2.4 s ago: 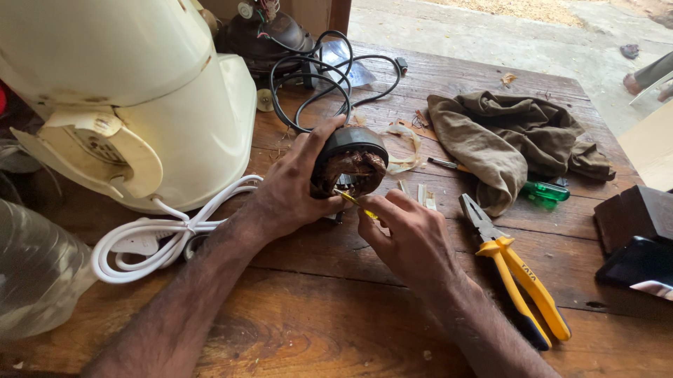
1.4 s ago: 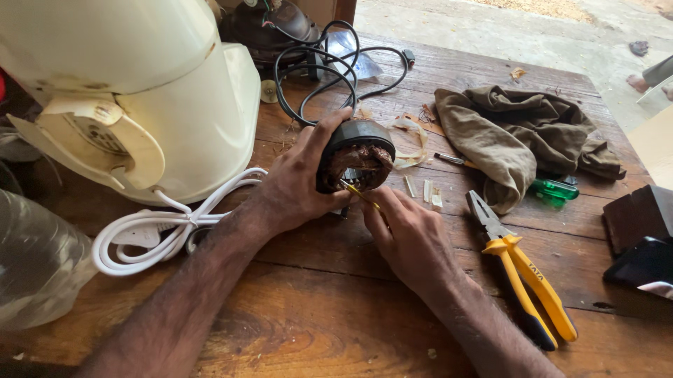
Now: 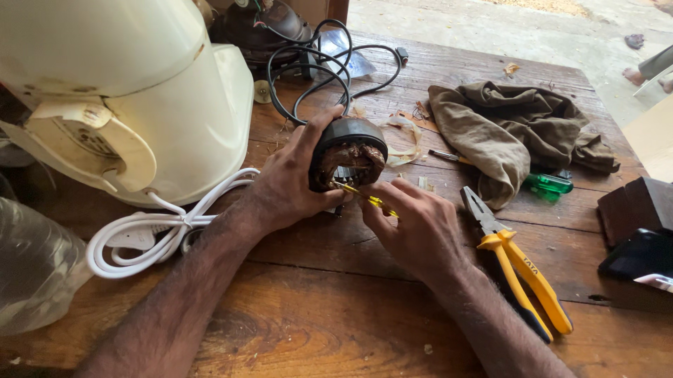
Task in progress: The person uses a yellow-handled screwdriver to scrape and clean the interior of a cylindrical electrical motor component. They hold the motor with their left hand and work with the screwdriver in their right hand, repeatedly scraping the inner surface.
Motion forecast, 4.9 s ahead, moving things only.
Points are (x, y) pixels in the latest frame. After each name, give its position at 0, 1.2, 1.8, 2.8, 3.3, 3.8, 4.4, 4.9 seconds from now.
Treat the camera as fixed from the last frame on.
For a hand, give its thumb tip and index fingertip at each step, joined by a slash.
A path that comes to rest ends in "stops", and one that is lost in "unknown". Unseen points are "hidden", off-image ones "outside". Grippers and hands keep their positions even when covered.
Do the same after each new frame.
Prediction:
cylindrical motor stator with copper windings: (349, 154) (344, 154) (343, 156) (357, 162) (358, 167) (346, 162) (346, 158) (347, 155)
yellow-handled screwdriver: (371, 200) (383, 193) (387, 200) (427, 193) (424, 184) (427, 176) (380, 215) (370, 209)
left hand: (348, 198)/(338, 108) (349, 198)/(333, 115) (347, 199)/(335, 115) (337, 166)/(336, 125) (331, 137)/(327, 116) (357, 179)/(337, 121) (348, 204)/(338, 107) (348, 203)/(334, 110)
right hand: (364, 205)/(361, 191) (375, 199)/(383, 186) (378, 205)/(388, 197) (418, 190)/(429, 188) (415, 183)/(427, 182) (411, 173)/(430, 168) (368, 224)/(372, 207) (361, 220)/(362, 199)

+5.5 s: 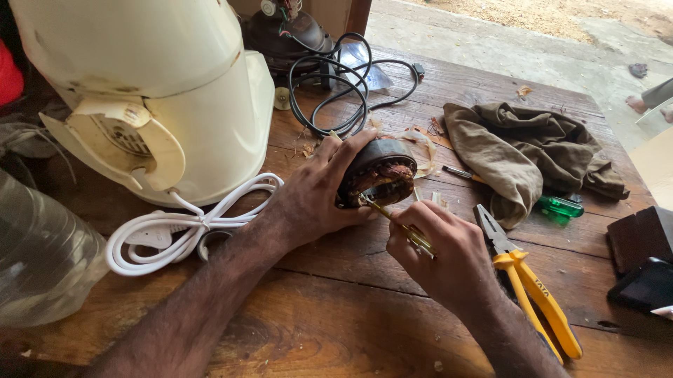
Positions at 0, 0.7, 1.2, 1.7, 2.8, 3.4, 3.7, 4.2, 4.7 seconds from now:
cylindrical motor stator with copper windings: (379, 173) (376, 172) (375, 173) (378, 173) (372, 170) (380, 175) (385, 180) stops
yellow-handled screwdriver: (402, 226) (385, 225) (397, 230) (384, 219) (382, 220) (406, 236) (411, 241) stops
left hand: (375, 216)/(373, 129) (373, 216)/(369, 131) (374, 216)/(370, 129) (379, 214)/(373, 133) (371, 215)/(366, 132) (376, 218)/(379, 135) (381, 226)/(379, 140) stops
right hand: (391, 234)/(398, 227) (382, 245)/(385, 235) (390, 240)/(395, 233) (390, 251)/(393, 245) (397, 256)/(392, 245) (402, 239)/(396, 226) (401, 242)/(400, 230) (407, 247)/(408, 236) (405, 248)/(405, 236)

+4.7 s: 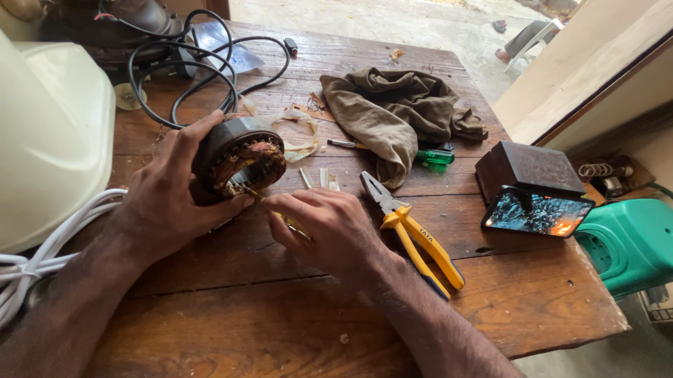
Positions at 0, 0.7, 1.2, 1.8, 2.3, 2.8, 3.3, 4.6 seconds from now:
cylindrical motor stator with copper windings: (241, 158) (240, 158) (239, 159) (236, 160) (238, 158) (240, 153) (229, 161) (225, 166)
yellow-handled screwdriver: (279, 213) (280, 214) (279, 213) (274, 212) (277, 210) (278, 213) (531, 222) (625, 247)
left hand: (249, 203)/(219, 116) (250, 205)/(218, 118) (251, 205)/(219, 117) (248, 205)/(216, 116) (249, 199)/(218, 116) (253, 200)/(219, 113) (241, 206)/(206, 115) (237, 215)/(201, 121)
right hand: (272, 219)/(267, 207) (271, 219)/(267, 206) (270, 219)/(266, 206) (267, 220)/(265, 205) (270, 216)/(270, 196) (272, 218)/(276, 201) (516, 211)/(531, 184) (600, 238)/(618, 238)

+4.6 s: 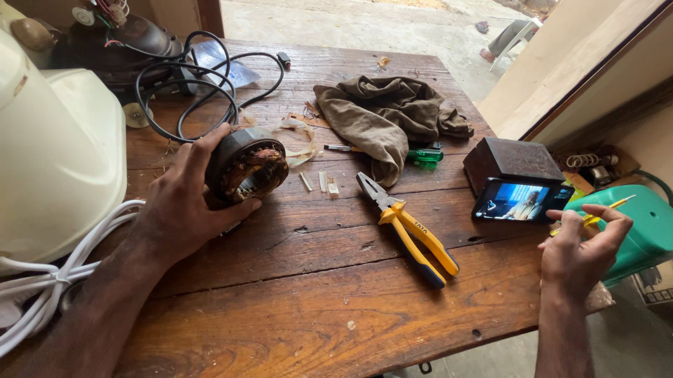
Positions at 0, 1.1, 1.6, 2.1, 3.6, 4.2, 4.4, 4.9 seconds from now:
yellow-handled screwdriver: (594, 217) (590, 219) (591, 218) (590, 218) (591, 217) (588, 218) (582, 213) (281, 153)
left hand: (258, 207)/(228, 127) (259, 205)/(230, 128) (259, 205)/(232, 129) (258, 204)/(231, 128) (256, 201)/(229, 126) (247, 185)/(235, 126) (256, 191)/(233, 124) (264, 201)/(237, 123)
right hand: (573, 212)/(588, 211) (569, 214)/(585, 212) (569, 213)/(586, 211) (568, 215)/(584, 212) (571, 215)/(585, 211) (569, 215)/(586, 210) (561, 208)/(582, 201) (299, 185)/(292, 169)

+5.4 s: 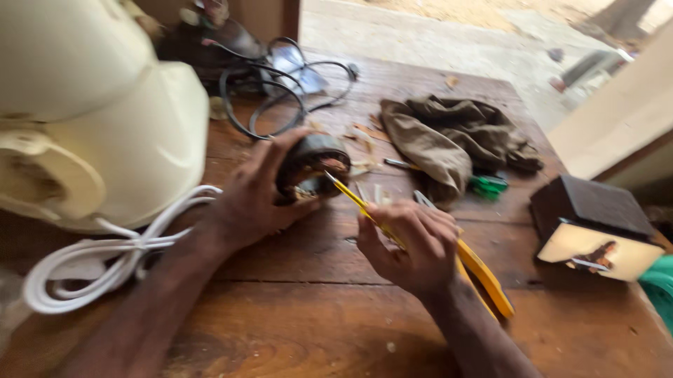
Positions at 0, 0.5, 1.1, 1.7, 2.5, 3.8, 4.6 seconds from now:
yellow-handled screwdriver: (365, 207) (342, 217) (347, 218) (343, 215) (335, 212) (323, 207) (326, 208)
right hand: (365, 219)/(376, 215) (340, 227)/(349, 221) (338, 222)/(348, 216) (337, 221)/(345, 217) (333, 221)/(346, 221) (330, 228)/(338, 229) (341, 239)/(330, 227)

